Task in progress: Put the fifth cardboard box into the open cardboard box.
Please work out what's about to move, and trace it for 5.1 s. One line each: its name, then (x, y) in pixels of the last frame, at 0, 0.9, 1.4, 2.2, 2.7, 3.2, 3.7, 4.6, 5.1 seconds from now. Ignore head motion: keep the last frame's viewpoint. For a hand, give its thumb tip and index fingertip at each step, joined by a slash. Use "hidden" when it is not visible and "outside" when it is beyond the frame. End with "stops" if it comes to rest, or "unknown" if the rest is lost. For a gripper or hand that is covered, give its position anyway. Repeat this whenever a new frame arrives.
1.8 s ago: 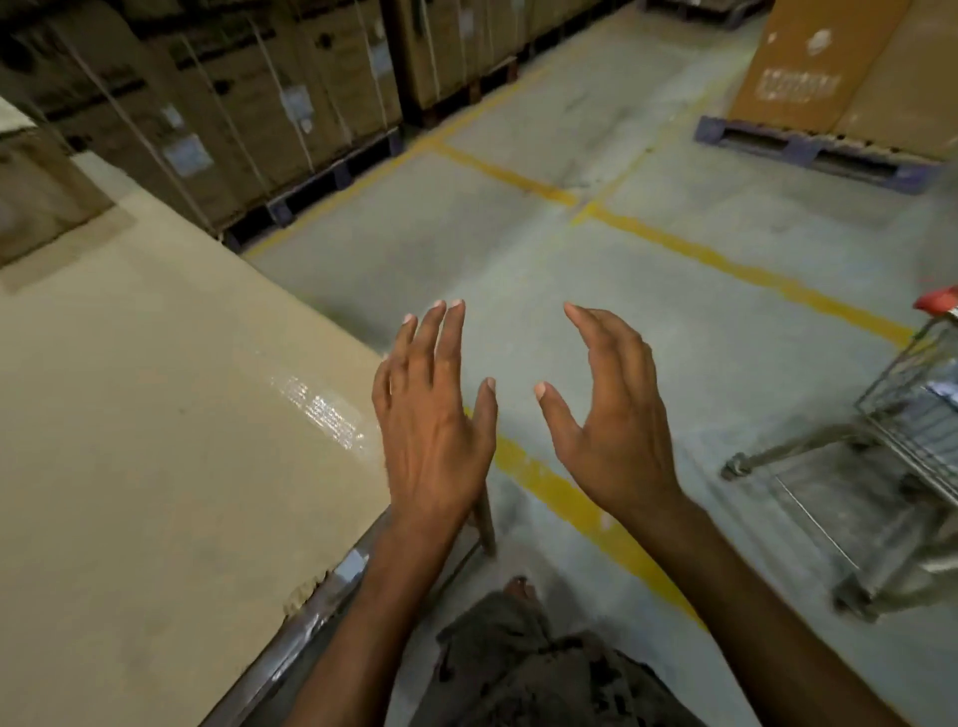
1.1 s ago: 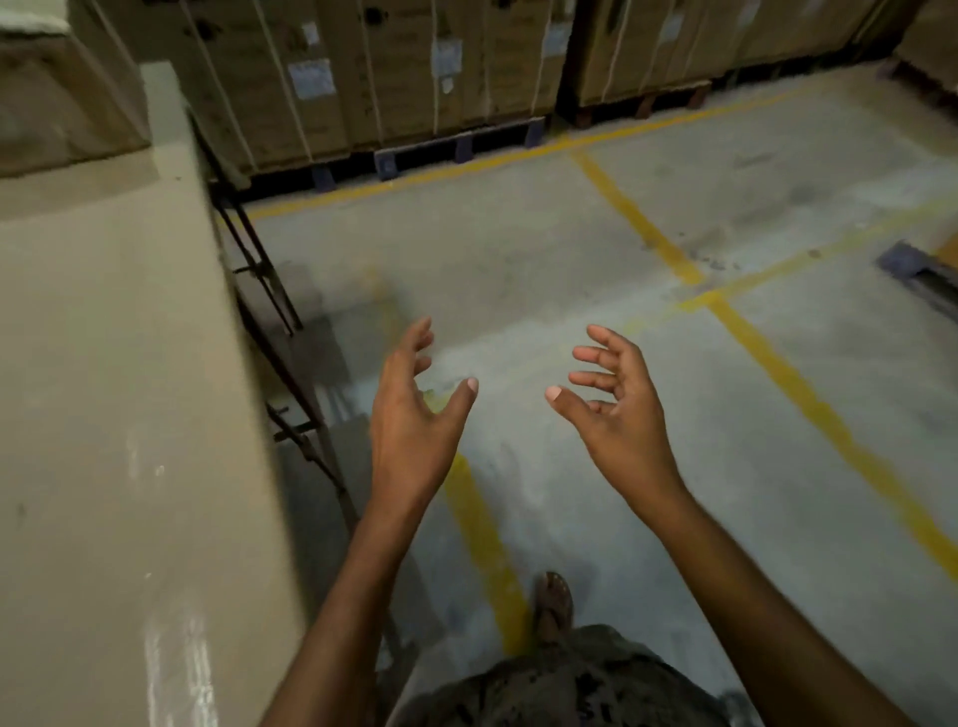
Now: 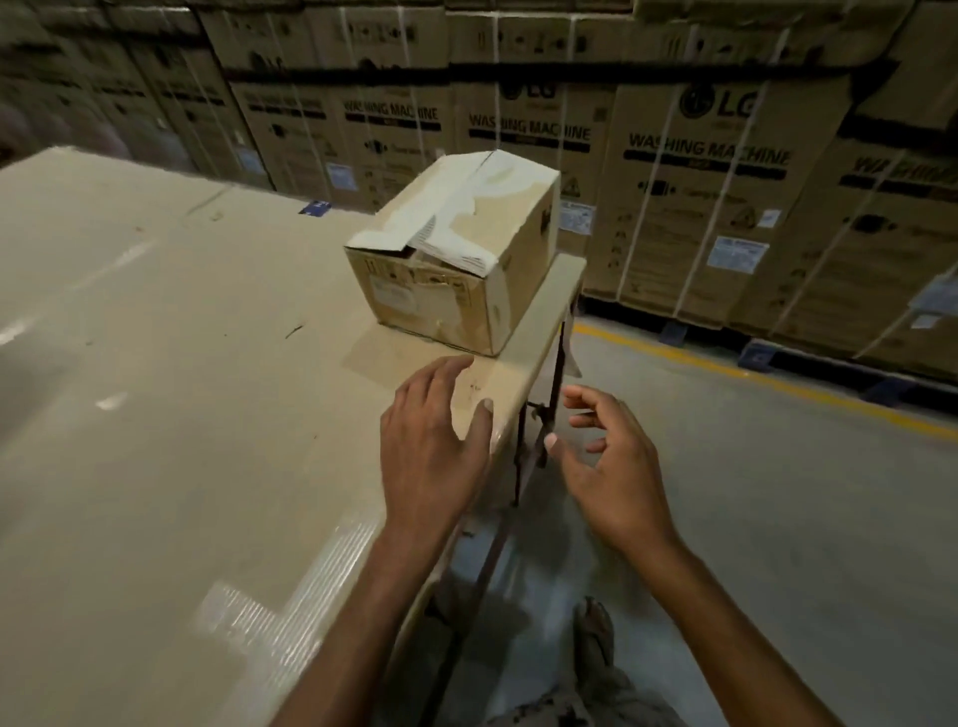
small cardboard box with torn white top: (457, 252) (469, 242) (467, 251) (454, 268) (271, 696) outside hidden hidden hidden
left hand: (483, 403)/(467, 359) (441, 245)/(427, 244) (438, 246)/(429, 236) (411, 279)/(403, 274) outside unknown
right hand: (547, 438)/(561, 386) (500, 189)/(500, 171) (479, 172)/(482, 158) (491, 193)/(491, 165) (409, 616)/(340, 489) outside unknown

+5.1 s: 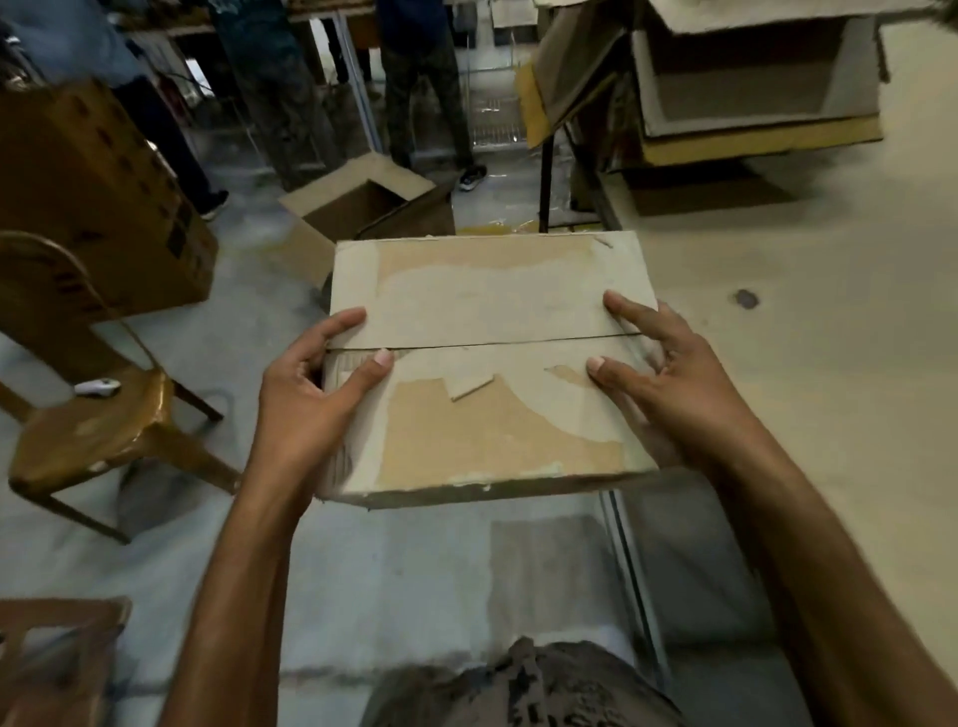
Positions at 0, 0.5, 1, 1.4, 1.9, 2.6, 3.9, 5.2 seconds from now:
small cardboard box with torn white top: (491, 364) (483, 84) outside outside outside outside outside outside
left hand: (385, 340)/(363, 296) (400, 76)/(389, 35) outside outside outside outside outside outside
right hand: (592, 349)/(610, 279) (574, 82)/(608, 12) outside outside outside outside outside outside

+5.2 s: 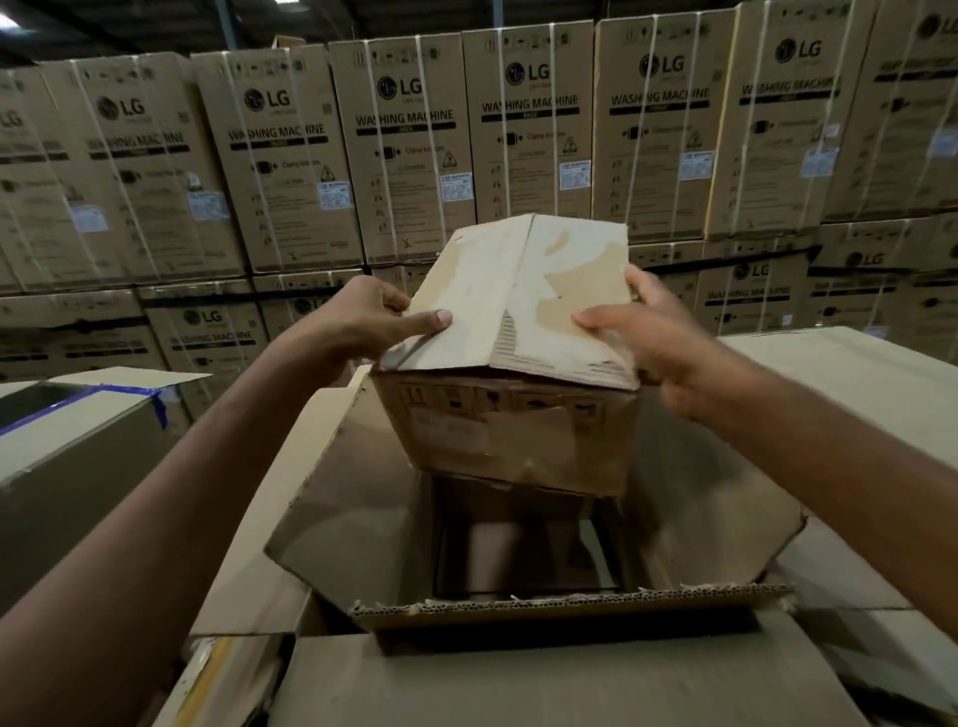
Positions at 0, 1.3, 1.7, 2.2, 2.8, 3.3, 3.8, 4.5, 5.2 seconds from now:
small cardboard box with torn white top: (512, 348) (516, 466) (517, 481) (517, 486) (523, 485) (524, 489) (513, 503) (526, 486) (551, 477)
left hand: (453, 311)/(431, 318) (471, 513)/(468, 471) (474, 549)/(473, 508) (541, 560)/(531, 528) (534, 551)/(555, 553) (538, 553)/(548, 555) (420, 542)/(404, 518) (558, 555)/(535, 528) (552, 569)/(557, 499)
right hand: (579, 312)/(611, 267) (589, 505)/(574, 452) (582, 532)/(567, 478) (560, 530)/(544, 485) (548, 492)/(535, 495) (534, 479)/(525, 483) (469, 488)/(402, 466) (531, 493)/(533, 489) (665, 447)/(623, 441)

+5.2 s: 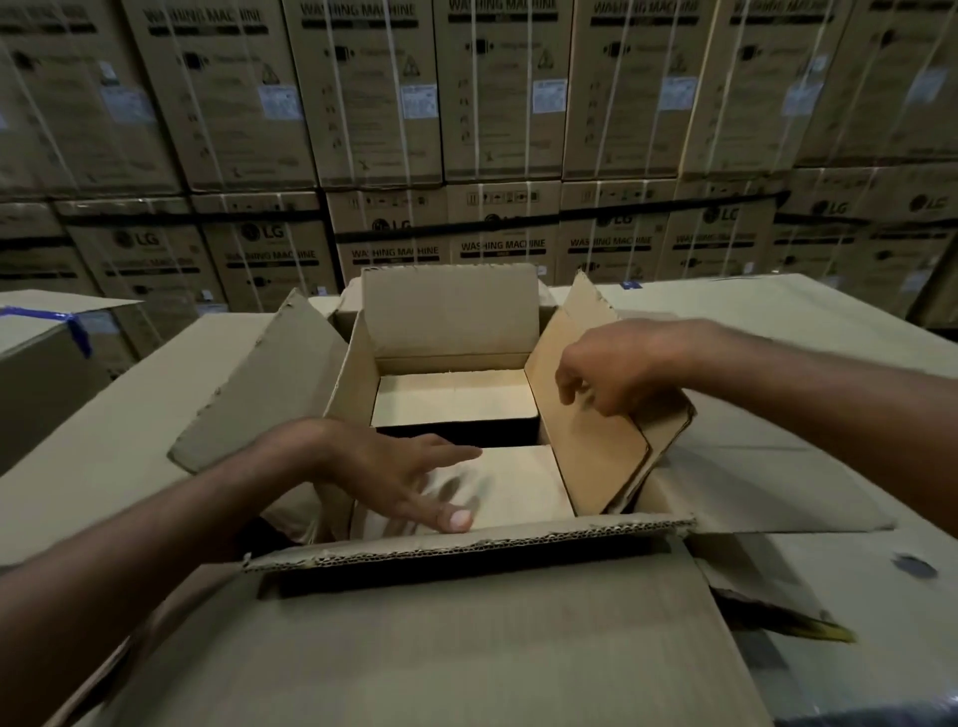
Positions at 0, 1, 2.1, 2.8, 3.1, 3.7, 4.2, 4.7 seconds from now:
small cardboard box with torn white top: (476, 432) (449, 436) stops
left hand: (462, 526)/(482, 454) (377, 484)/(375, 503) (381, 523)/(418, 453) (388, 527)/(401, 510) (371, 536)/(392, 505) (387, 411)/(392, 331) (397, 467)/(384, 452) (374, 522)/(374, 518)
right hand: (595, 401)/(556, 395) (551, 484)/(539, 500) (469, 338)/(466, 330) (525, 387)/(478, 321) (535, 403)/(474, 324) (528, 406)/(473, 317) (498, 454)/(482, 437) (494, 429)/(522, 501)

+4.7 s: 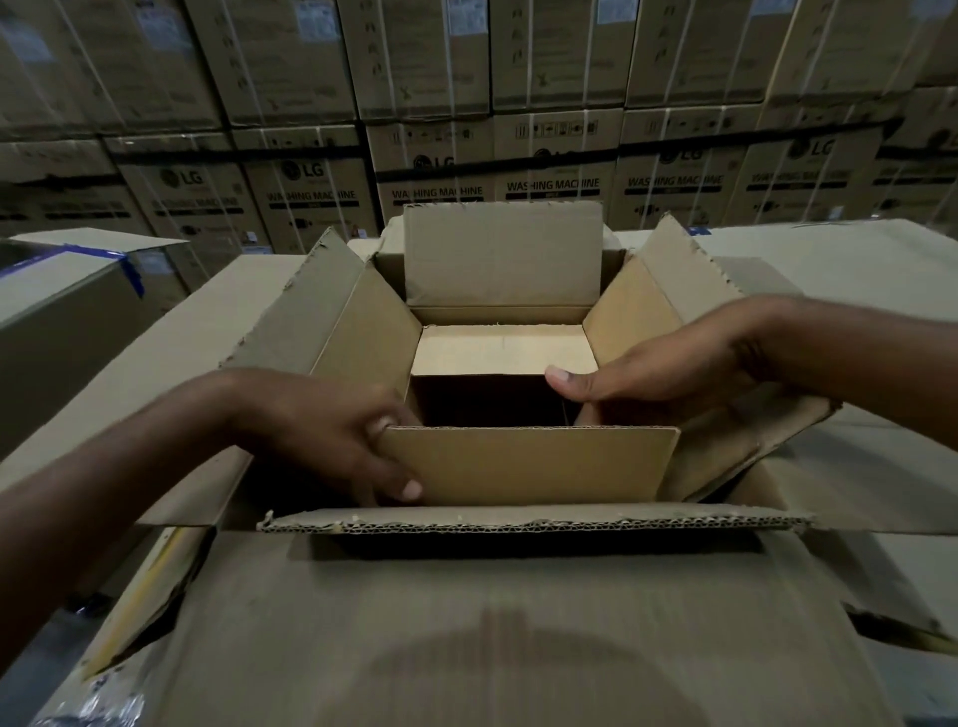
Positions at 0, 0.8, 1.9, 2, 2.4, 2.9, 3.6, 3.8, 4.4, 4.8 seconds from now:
small cardboard box with torn white top: (509, 405) (500, 416) (505, 394) (504, 392) (496, 394) (513, 395) (508, 388) stops
left hand: (417, 492)/(417, 484) (406, 511)/(406, 514) (414, 488)/(418, 444) (414, 478)/(420, 443) (398, 471)/(417, 472) (386, 435)/(391, 424) (357, 536)/(384, 515) (351, 576)/(370, 517) (404, 354)/(408, 359) (485, 462)/(516, 429)
right hand: (557, 395)/(583, 476) (543, 389)/(491, 315) (582, 364)/(537, 264) (585, 369)/(545, 269) (588, 422)/(570, 366) (632, 436)/(613, 420) (688, 602)/(663, 539) (678, 606)/(663, 542) (600, 385)/(553, 368) (529, 396)/(520, 396)

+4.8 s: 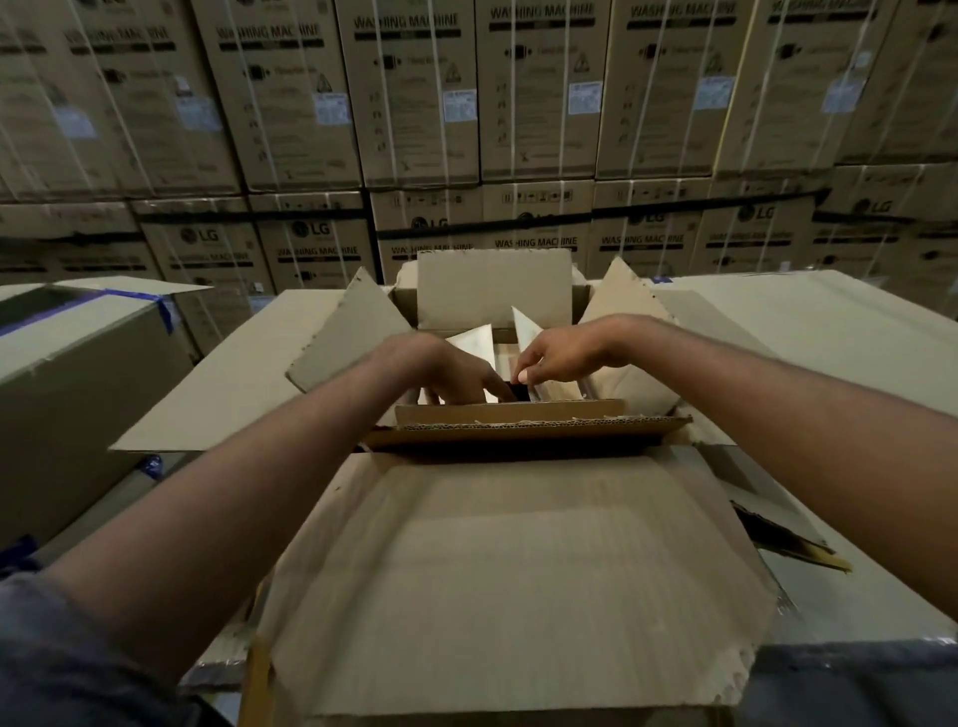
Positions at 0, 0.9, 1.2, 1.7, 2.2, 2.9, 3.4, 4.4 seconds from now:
stack of nested open cardboard boxes: (516, 502) (516, 502) (516, 502) (516, 502) (516, 502) (495, 524) (503, 486) (498, 502)
left hand: (489, 425)/(510, 407) (442, 441)/(412, 414) (449, 426)/(412, 445) (447, 436)/(431, 428) (387, 447)/(414, 438) (299, 531)/(336, 487) (389, 610)/(288, 573) (241, 651)/(239, 634)
right hand: (520, 377)/(513, 383) (554, 420)/(524, 404) (550, 367)/(509, 315) (547, 376)/(518, 335) (563, 414)/(549, 405) (699, 516)/(669, 454) (703, 625)/(752, 545) (789, 654)/(740, 700)

